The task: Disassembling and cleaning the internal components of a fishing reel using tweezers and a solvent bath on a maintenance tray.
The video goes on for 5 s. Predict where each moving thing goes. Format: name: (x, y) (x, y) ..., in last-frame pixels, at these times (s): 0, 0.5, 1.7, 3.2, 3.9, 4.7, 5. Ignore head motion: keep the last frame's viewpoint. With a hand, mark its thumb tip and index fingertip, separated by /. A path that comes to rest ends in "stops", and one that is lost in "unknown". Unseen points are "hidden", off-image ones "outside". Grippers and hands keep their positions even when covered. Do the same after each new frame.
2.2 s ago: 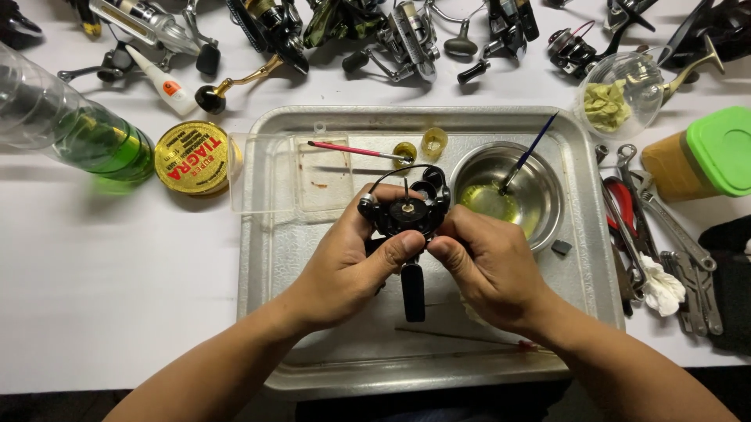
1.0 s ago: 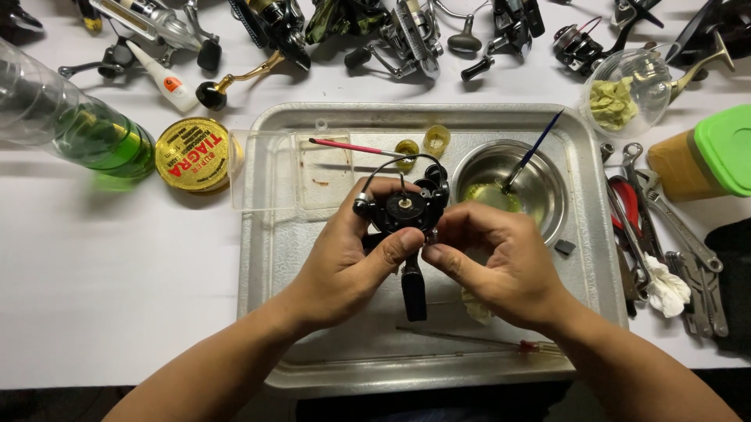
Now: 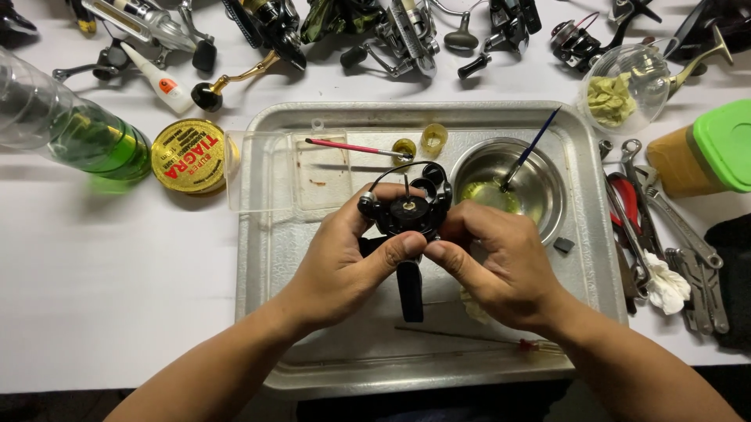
black spinning fishing reel: (407, 223) (416, 219) (422, 222) (426, 207) (433, 201) (426, 199) (426, 200)
left hand: (417, 238)/(418, 198) (409, 239)/(418, 195) (423, 253)/(414, 208) (431, 240)/(409, 201) (432, 228)/(411, 199) (407, 225)/(415, 188) (409, 220)/(419, 185)
right hand: (431, 246)/(446, 249) (446, 239)/(449, 226) (452, 238)/(464, 225) (453, 224)/(454, 212) (457, 234)/(479, 227) (460, 213)/(460, 204) (469, 221)/(456, 209)

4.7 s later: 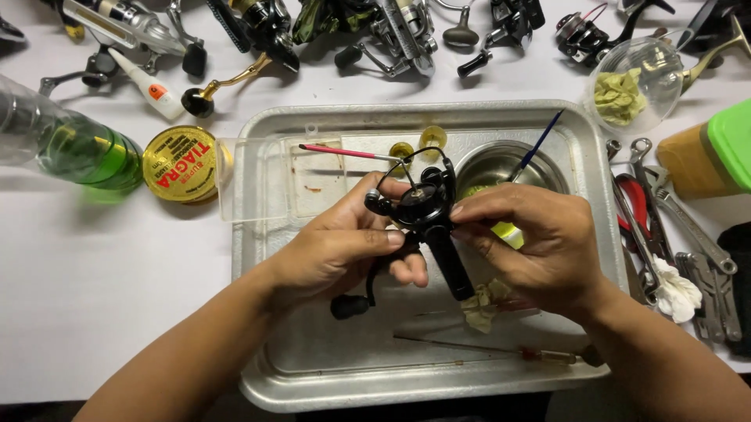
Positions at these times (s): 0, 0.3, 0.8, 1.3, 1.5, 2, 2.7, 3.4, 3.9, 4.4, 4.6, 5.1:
black spinning fishing reel: (422, 213) (423, 214) (414, 228) (404, 231) (405, 231) (395, 235) (386, 239) stops
left hand: (403, 241)/(412, 201) (405, 236)/(416, 197) (405, 220)/(430, 203) (399, 221)/(419, 204) (402, 222)/(421, 205) (405, 222)/(415, 214) (402, 225)/(401, 229) (405, 228)/(403, 230) (404, 227)/(402, 228) stops
right hand: (459, 228)/(458, 220) (468, 236)/(454, 224) (440, 250)/(445, 245) (430, 255)/(436, 238) (432, 247)/(443, 245) (417, 265)/(432, 249) (414, 269)/(424, 250) (413, 266)/(433, 261) (415, 265)/(442, 248) (416, 271)/(448, 242) (419, 258)/(441, 233) (416, 272)/(433, 234)

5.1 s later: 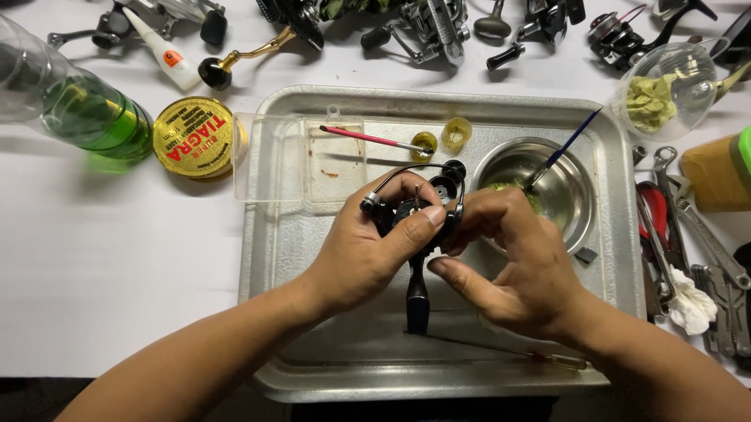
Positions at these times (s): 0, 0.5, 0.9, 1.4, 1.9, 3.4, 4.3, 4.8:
right hand: (440, 265)/(463, 226) (448, 254)/(477, 221) (443, 263)/(475, 212) (443, 261)/(478, 209) (437, 272)/(468, 216) stops

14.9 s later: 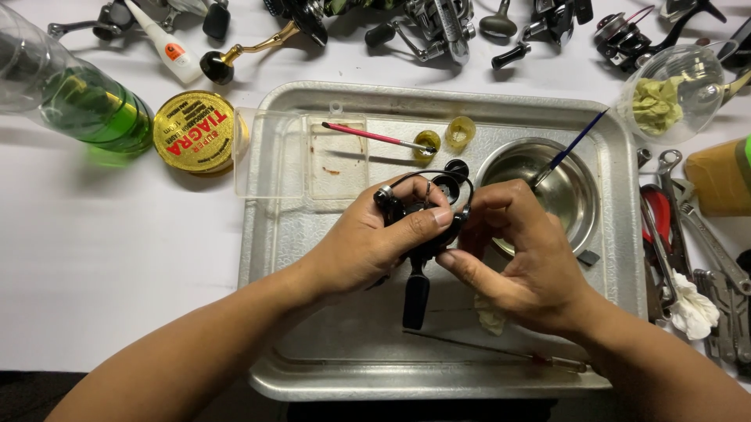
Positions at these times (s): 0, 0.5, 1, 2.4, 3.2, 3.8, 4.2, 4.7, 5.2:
right hand: (446, 259)/(469, 214) (441, 264)/(470, 217) (441, 264)/(472, 222) (441, 265)/(476, 226) (445, 265)/(477, 219) (441, 268)/(478, 214) (445, 264)/(480, 208) (441, 263)/(478, 188) (438, 278)/(457, 199)

